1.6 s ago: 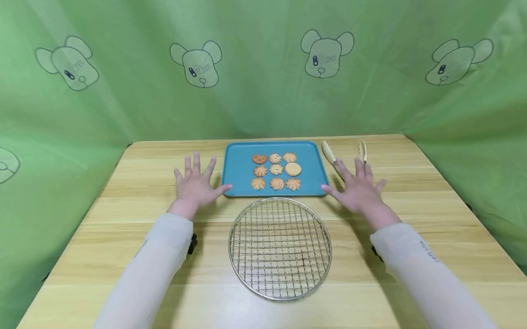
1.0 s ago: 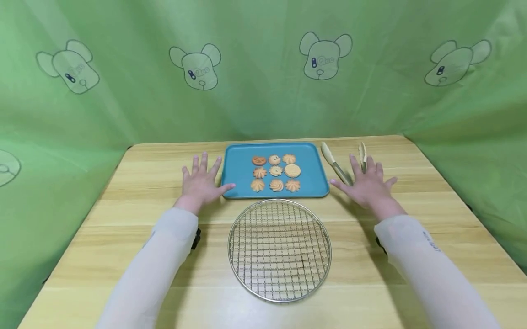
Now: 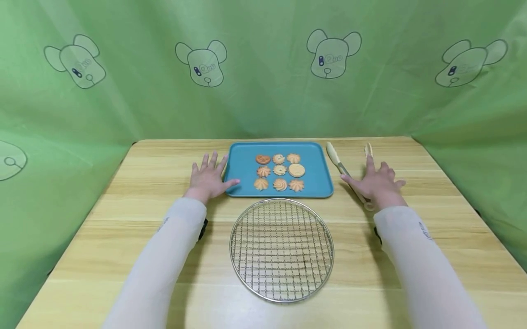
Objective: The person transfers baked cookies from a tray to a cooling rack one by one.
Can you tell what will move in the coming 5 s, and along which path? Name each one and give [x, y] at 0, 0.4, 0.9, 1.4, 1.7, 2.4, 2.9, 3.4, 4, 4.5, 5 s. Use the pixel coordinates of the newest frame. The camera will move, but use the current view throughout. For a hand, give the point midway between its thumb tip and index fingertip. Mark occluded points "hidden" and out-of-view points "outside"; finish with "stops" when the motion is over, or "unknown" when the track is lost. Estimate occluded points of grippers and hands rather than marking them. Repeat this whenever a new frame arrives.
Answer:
metal tongs with cream tips: [356, 172] [356, 172] [356, 172] [356, 172] [356, 172] [361, 168] [363, 162] [355, 161] [346, 169] [338, 179] [334, 183]
right hand: [368, 164] [371, 166] [370, 170] [368, 173] [369, 177] [376, 174] [379, 163] [369, 160] [360, 166] [351, 177] [349, 183]

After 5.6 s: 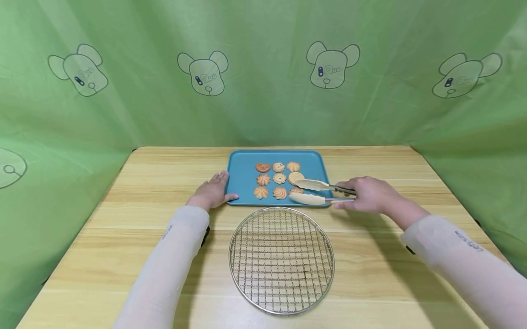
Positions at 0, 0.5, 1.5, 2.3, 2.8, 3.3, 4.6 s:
metal tongs with cream tips: [333, 195] [333, 195] [334, 196] [327, 194] [315, 204] [303, 219] [291, 244]
star-shaped ridged cookie: [296, 193] [297, 193] [296, 191] [286, 187] [273, 199] [261, 219] [248, 253]
right hand: [348, 194] [347, 194] [347, 194] [342, 194] [331, 204] [321, 218] [307, 242]

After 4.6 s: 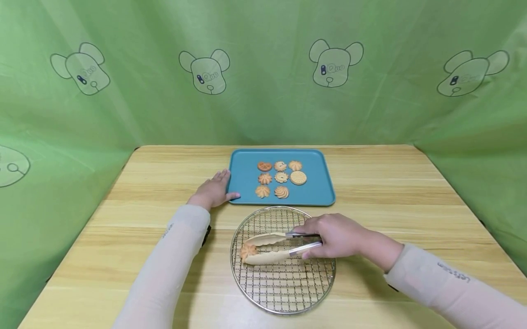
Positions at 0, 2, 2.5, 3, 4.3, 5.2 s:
metal tongs with cream tips: [292, 244] [302, 224] [308, 205] [315, 196] stops
right hand: [309, 242] [316, 220] [325, 204] [330, 194] stops

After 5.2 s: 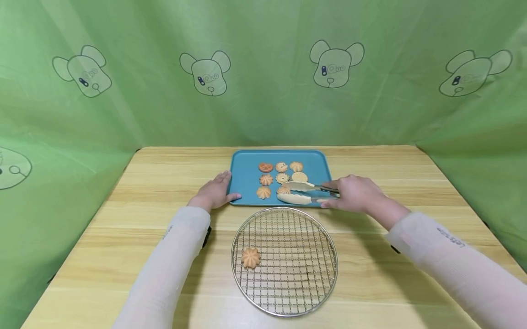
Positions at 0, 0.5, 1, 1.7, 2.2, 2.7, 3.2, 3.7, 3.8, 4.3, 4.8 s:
metal tongs with cream tips: [319, 195] [319, 193] [318, 200] [316, 222] [314, 237] [310, 253] [309, 260] [310, 261] [310, 261] [308, 249] [308, 238]
swirled rosette cookie: [283, 191] [282, 187] [278, 195] [273, 222] [270, 244] [267, 267] [268, 278] stops
right hand: [334, 194] [334, 194] [335, 201] [334, 222] [331, 236] [327, 248] [327, 255] [328, 256] [327, 254] [327, 246] [325, 235]

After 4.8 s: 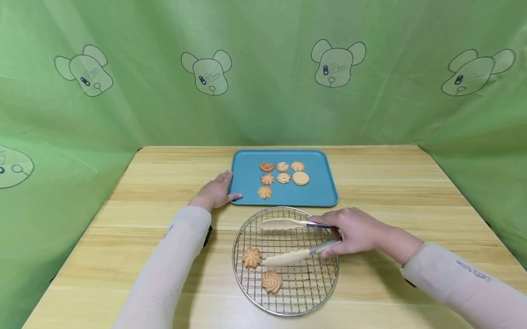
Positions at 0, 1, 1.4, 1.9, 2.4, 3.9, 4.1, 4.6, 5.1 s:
metal tongs with cream tips: [310, 238] [309, 212] [305, 203] [301, 197] [299, 194] [297, 192] [297, 192] [302, 192] [311, 197]
right hand: [327, 235] [324, 210] [321, 202] [317, 195] [315, 193] [314, 192] [314, 192] [318, 192] [328, 197]

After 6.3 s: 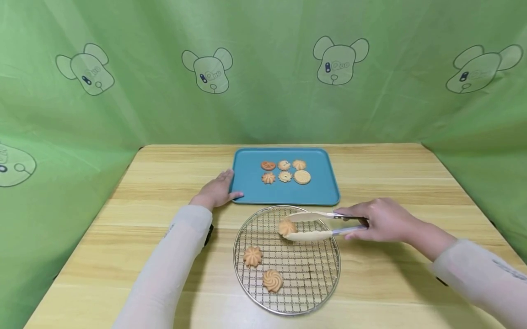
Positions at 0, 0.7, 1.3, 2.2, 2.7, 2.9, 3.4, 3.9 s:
metal tongs with cream tips: [333, 224] [341, 242] [343, 253] [345, 259] [345, 255] [342, 250] [337, 231] [331, 221]
star-shaped ridged cookie: [287, 228] [294, 254] [298, 272] [302, 279] stops
right hand: [352, 224] [360, 240] [362, 249] [364, 254] [363, 251] [360, 246] [353, 231] [345, 221]

